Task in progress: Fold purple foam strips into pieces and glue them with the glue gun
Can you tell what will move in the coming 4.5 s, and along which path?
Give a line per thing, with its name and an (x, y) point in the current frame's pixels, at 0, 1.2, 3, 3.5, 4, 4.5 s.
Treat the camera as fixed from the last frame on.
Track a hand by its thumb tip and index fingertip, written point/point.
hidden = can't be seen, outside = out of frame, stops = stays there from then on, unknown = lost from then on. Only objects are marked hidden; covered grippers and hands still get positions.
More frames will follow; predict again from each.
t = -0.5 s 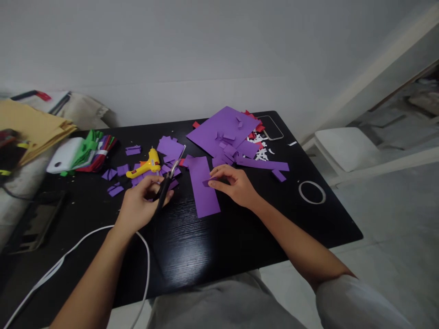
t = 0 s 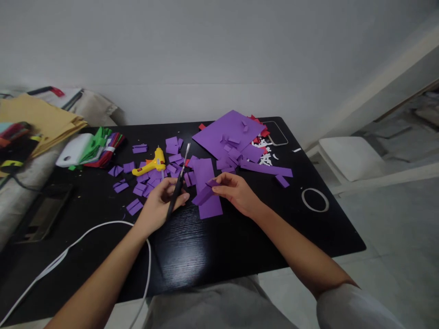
black-handled scissors: (180, 180) (174, 176) (191, 190) (180, 180) (191, 191) (196, 194)
small folded purple foam piece: (207, 190) (216, 165) (206, 188) (210, 177) (214, 169) (208, 175)
left hand: (191, 195)/(184, 186) (182, 192)/(173, 180) (203, 204)/(191, 189) (186, 197)/(176, 182) (188, 208)/(184, 194) (191, 208)/(189, 194)
right hand: (213, 190)/(219, 185) (217, 181)/(221, 174) (201, 202)/(207, 190) (215, 185)/(220, 175) (219, 179)/(223, 170) (216, 183)/(220, 178)

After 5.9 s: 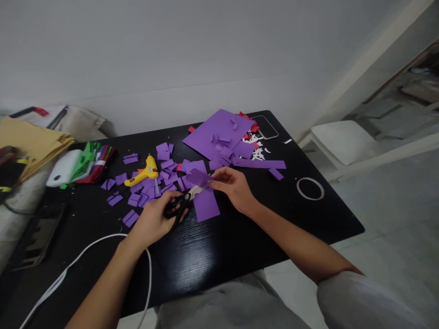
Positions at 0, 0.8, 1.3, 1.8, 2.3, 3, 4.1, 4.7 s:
black-handled scissors: (188, 196) (188, 195) (179, 184) hidden hidden (225, 176) stops
yellow glue gun: (147, 171) (147, 171) (147, 171) (147, 171) (147, 171) (132, 165) (160, 200) (165, 201)
small folded purple foam piece: (198, 178) (206, 179) (207, 183) (204, 188) (203, 188) (196, 196) (200, 190) (201, 190)
left hand: (186, 210)/(182, 198) (185, 209)/(181, 202) (183, 201)/(174, 193) (211, 201)/(212, 200) (173, 192)/(181, 189) (136, 175)/(128, 166) (169, 205)/(169, 204) (172, 207)/(172, 207)
right hand: (208, 184)/(213, 178) (207, 184)/(213, 178) (206, 185)/(206, 179) (206, 187)/(207, 178) (206, 186)/(206, 179) (198, 199)/(197, 188) (204, 191)/(201, 187) (204, 192)/(202, 191)

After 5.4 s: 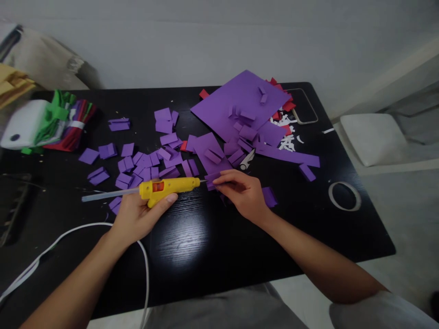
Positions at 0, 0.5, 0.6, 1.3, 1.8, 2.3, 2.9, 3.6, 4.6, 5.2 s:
yellow glue gun: (165, 188) (165, 190) (166, 191) (168, 192) (173, 195) (173, 196) (164, 176) (159, 183) stops
small folded purple foam piece: (213, 182) (213, 181) (212, 181) (211, 184) (211, 186) (210, 187) (207, 191) (201, 197) (201, 200) (201, 202)
left hand: (172, 197)/(165, 210) (173, 197)/(168, 201) (174, 198)/(170, 198) (176, 199)/(172, 197) (183, 201)/(174, 204) (181, 200)/(176, 200) (159, 186)/(163, 172) (199, 203)/(195, 204) (199, 202)/(197, 201) (199, 201)/(198, 199)
right hand: (217, 186)/(214, 184) (217, 186)/(214, 184) (217, 186)/(214, 184) (214, 189)/(218, 185) (211, 192)/(216, 188) (212, 192)/(218, 188) (207, 196)/(217, 180) (200, 205)/(211, 189) (203, 201)/(212, 185) (202, 203)/(209, 192)

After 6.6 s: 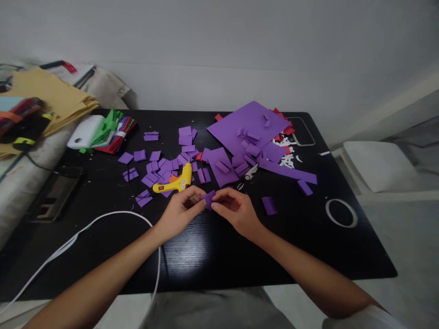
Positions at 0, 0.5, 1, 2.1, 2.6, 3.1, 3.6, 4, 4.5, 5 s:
yellow glue gun: (180, 183) (182, 180) (179, 172) (189, 191) (192, 192) (194, 195) (189, 192) (182, 174) (183, 175) (184, 178)
small folded purple foam piece: (210, 198) (218, 187) (226, 182) (221, 184) (224, 183) (224, 181) (225, 180) (224, 182) (222, 184) (215, 193)
left hand: (209, 200)/(207, 200) (178, 188)/(184, 174) (170, 184)/(175, 169) (189, 196)/(187, 200) (190, 199)/(189, 201) (192, 201)/(187, 207) (189, 199)/(190, 191) (174, 182)/(175, 170) (174, 184)/(178, 171) (199, 197)/(200, 183)
right hand: (210, 207)/(214, 201) (221, 190)/(223, 188) (228, 181)/(230, 179) (225, 188)/(227, 184) (227, 185)/(229, 182) (228, 184)/(229, 182) (230, 182)/(232, 179) (225, 187)/(229, 182) (225, 188)/(227, 184) (214, 202)/(225, 196)

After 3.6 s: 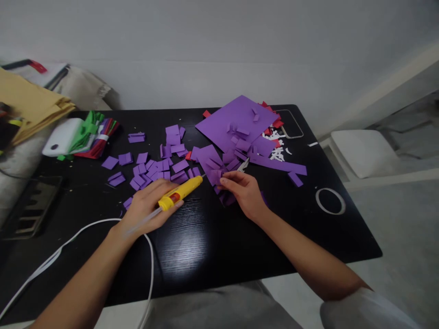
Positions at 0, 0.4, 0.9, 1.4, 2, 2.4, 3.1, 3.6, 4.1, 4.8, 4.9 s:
yellow glue gun: (178, 194) (171, 175) (173, 177) (171, 181) stops
small folded purple foam piece: (216, 178) (216, 181) (214, 182) (206, 193) (203, 202) (202, 199) stops
left hand: (180, 201)/(181, 193) (164, 184)/(165, 172) (165, 186)/(168, 172) (190, 197)/(191, 184) (203, 204)/(201, 206) (201, 202)/(198, 206) (200, 199)/(199, 200) (202, 201)/(199, 205) (200, 200)/(197, 205) stops
right hand: (221, 181)/(223, 177) (216, 186)/(220, 180) (216, 186)/(219, 182) (205, 202)/(217, 194) (201, 208)/(207, 194) (201, 207)/(206, 197) (202, 203)/(205, 200) (202, 203)/(204, 203) (202, 204)/(205, 205) stops

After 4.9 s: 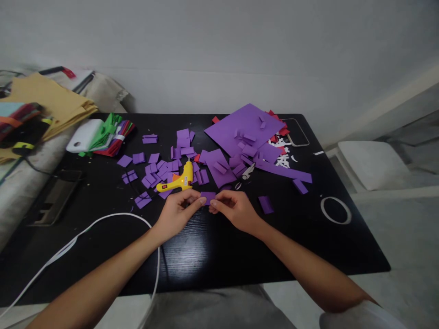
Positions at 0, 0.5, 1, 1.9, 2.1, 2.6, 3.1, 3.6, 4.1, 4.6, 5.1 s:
left hand: (206, 199)/(203, 203) (208, 202)/(206, 206) (205, 202)/(204, 204) (206, 202)/(205, 204) (207, 202)/(205, 202) (202, 197)/(202, 196) (204, 198)/(203, 197) (171, 174)/(169, 192) (187, 186)/(179, 189) (187, 186)/(184, 177) (205, 202)/(203, 204)
right hand: (209, 202)/(212, 207) (210, 203)/(212, 203) (209, 204)/(212, 203) (210, 203)/(211, 202) (211, 202)/(212, 204) (214, 198)/(216, 199) (211, 201)/(213, 203) (215, 195)/(217, 197) (215, 195)/(217, 196) (211, 199)/(214, 200) (208, 206)/(209, 207)

